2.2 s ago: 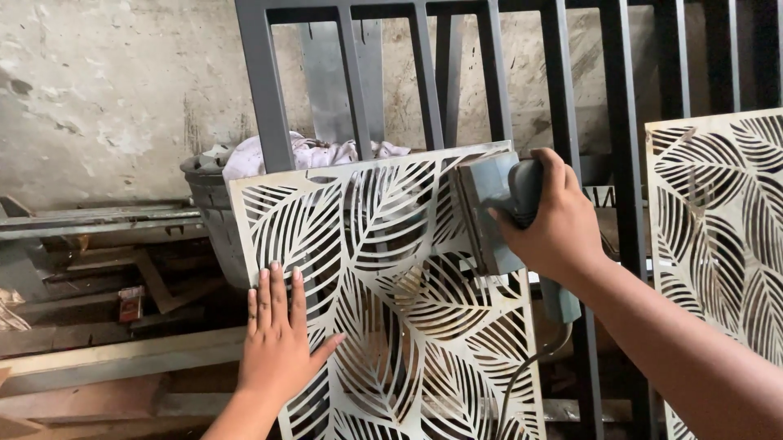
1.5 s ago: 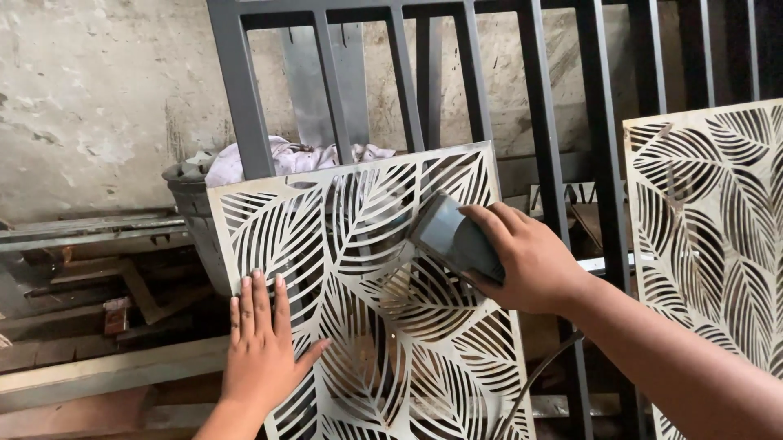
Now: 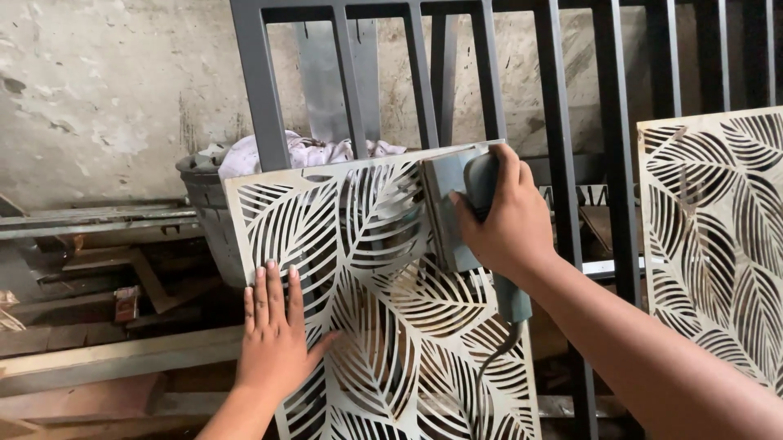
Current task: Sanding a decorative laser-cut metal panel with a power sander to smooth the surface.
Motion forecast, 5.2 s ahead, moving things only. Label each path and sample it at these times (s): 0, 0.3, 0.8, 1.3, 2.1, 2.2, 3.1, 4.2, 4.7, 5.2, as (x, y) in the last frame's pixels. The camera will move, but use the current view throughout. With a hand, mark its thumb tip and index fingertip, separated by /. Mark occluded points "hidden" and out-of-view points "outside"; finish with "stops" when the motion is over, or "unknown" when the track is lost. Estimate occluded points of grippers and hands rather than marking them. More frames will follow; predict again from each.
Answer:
blue-grey corded power sander: (467, 214) (455, 226) (465, 232) (453, 237) (453, 227) (457, 223) (458, 227) (433, 251) (461, 227) (410, 232)
left hand: (340, 335)/(289, 271) (338, 330)/(290, 269) (482, 353)/(450, 359) (477, 327)/(464, 328) (483, 316)/(465, 323) (486, 313)/(466, 319) (496, 315)/(481, 320) (475, 345)/(466, 341) (508, 314)/(487, 304) (457, 319)/(446, 317)
right hand: (454, 197)/(495, 147) (449, 207)/(486, 159) (470, 197)/(512, 182) (466, 204)/(486, 187) (454, 187)/(475, 169) (455, 180)/(476, 166) (457, 189)/(477, 172) (428, 225)/(448, 204) (463, 187)/(484, 174) (396, 193)/(415, 177)

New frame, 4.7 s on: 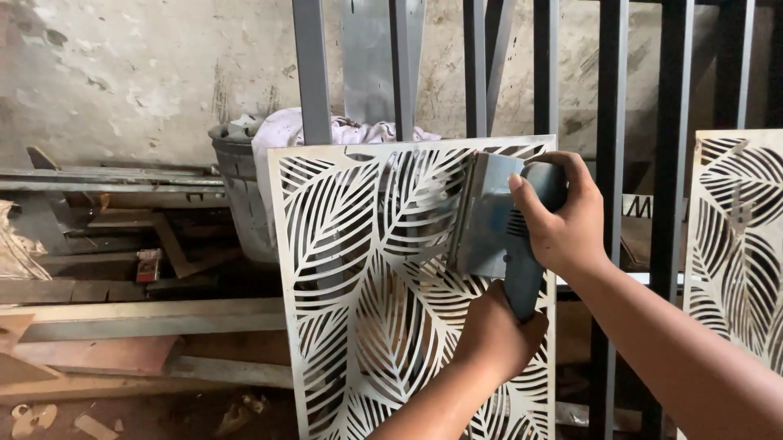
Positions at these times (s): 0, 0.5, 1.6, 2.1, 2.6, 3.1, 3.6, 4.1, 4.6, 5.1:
blue-grey corded power sander: (504, 221) (454, 221) (538, 217) (574, 198) (567, 226) (585, 219) (628, 210) (607, 204) (587, 220) (586, 225)
left hand: (544, 315)/(520, 303) (492, 316)/(480, 312) (571, 311)/(547, 300) (595, 291)/(571, 279) (580, 317)/(557, 301) (417, 271)/(381, 229) (305, 279)/(278, 303) (312, 278)/(265, 278) (308, 276)/(288, 293) (307, 275)/(280, 289)
right hand: (516, 179)/(537, 168) (447, 178)/(467, 163) (553, 174)/(571, 164) (599, 145)/(622, 142) (605, 179)/(620, 190) (607, 173)/(636, 173) (651, 168)/(690, 156) (616, 167)/(651, 149) (600, 180)/(627, 172) (601, 187)/(624, 182)

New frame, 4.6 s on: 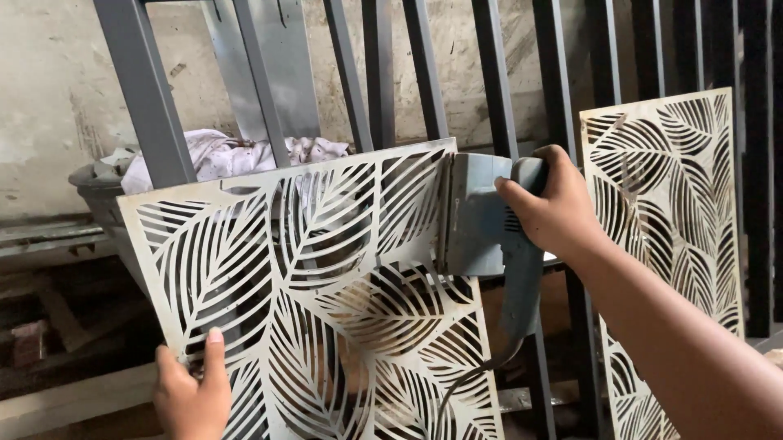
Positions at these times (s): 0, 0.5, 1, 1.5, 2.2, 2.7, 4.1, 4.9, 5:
blue-grey corded power sander: (495, 222) (496, 227) (494, 194) (507, 252) (500, 227) (489, 205) (518, 358) (503, 238) (499, 235)
right hand: (500, 181)/(526, 168) (502, 188)/(524, 179) (500, 147)/(518, 141) (510, 224)/(528, 205) (503, 191)/(523, 179) (488, 165)/(509, 152) (534, 347)/(549, 337) (508, 207)/(525, 193) (503, 205)/(520, 190)

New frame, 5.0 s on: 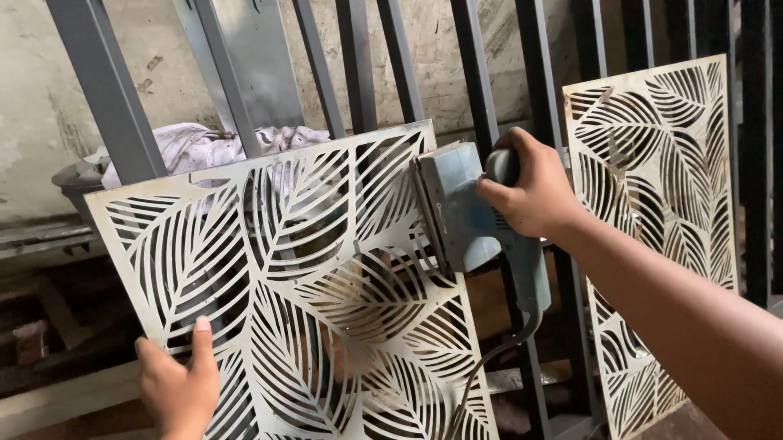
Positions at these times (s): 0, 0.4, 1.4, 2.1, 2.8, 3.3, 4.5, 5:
blue-grey corded power sander: (475, 213) (489, 296) (455, 227) (450, 186) (438, 215) (445, 213) (449, 229) (437, 248)
left hand: (200, 323)/(171, 346) (200, 323)/(173, 350) (200, 321)/(176, 347) (203, 324)/(173, 349) (204, 324)/(174, 344) (205, 326)/(175, 349) (197, 322)/(169, 339) (482, 367)/(434, 310)
right hand: (477, 183)/(495, 166) (493, 291)/(508, 274) (444, 208)/(468, 183) (448, 140)/(474, 132) (427, 180)/(458, 166) (446, 169)/(477, 163) (440, 201)/(469, 189) (431, 218)/(449, 205)

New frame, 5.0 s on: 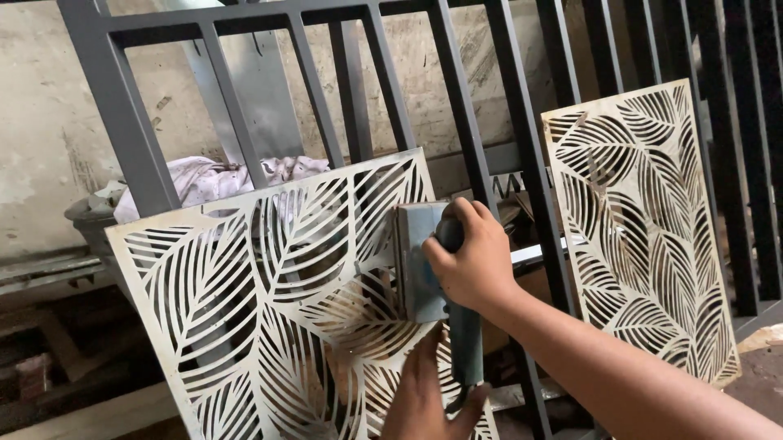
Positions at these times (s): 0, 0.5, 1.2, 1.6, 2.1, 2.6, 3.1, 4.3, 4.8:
blue-grey corded power sander: (437, 268) (420, 294) (409, 286) (408, 309) (409, 309) (409, 316) (417, 305) (428, 301) (404, 320)
left hand: (484, 381)/(436, 327) (454, 364)/(439, 349) (441, 358)/(425, 345) (429, 387)/(416, 374) (440, 384)/(427, 382) (447, 385)/(431, 386) (453, 379)/(438, 386) (473, 371)/(449, 368) (446, 393)/(429, 387)
right hand: (430, 240)/(446, 227) (423, 259)/(442, 252) (415, 239)/(433, 261) (418, 274)/(439, 287) (410, 267)/(433, 284) (407, 270)/(435, 285) (424, 256)/(452, 272) (438, 253)/(464, 271) (407, 271)/(438, 287)

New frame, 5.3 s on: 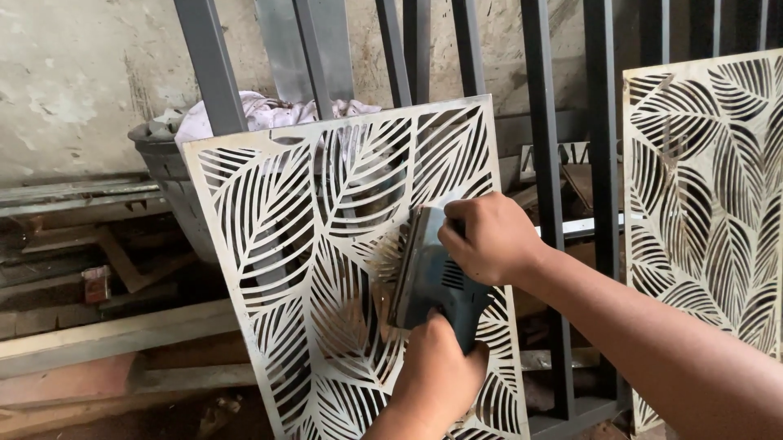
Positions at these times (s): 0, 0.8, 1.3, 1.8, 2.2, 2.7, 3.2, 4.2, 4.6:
blue-grey corded power sander: (439, 273) (496, 241) (488, 248) (475, 261) (461, 264) (448, 268) (432, 276) (445, 265) (430, 276)
left hand: (476, 345)/(457, 341) (530, 314)/(505, 308) (525, 321)/(498, 314) (518, 337)/(491, 322) (502, 336)/(482, 326) (485, 340)/(468, 332) (476, 346)/(455, 340) (486, 335)/(466, 331) (472, 347)/(454, 340)
right hand: (443, 227)/(473, 243) (513, 197)/(539, 216) (504, 202)/(532, 222) (486, 220)/(514, 234) (469, 220)/(498, 237) (451, 227)/(479, 240) (435, 233)/(463, 245) (453, 224)/(483, 237) (437, 231)/(467, 242)

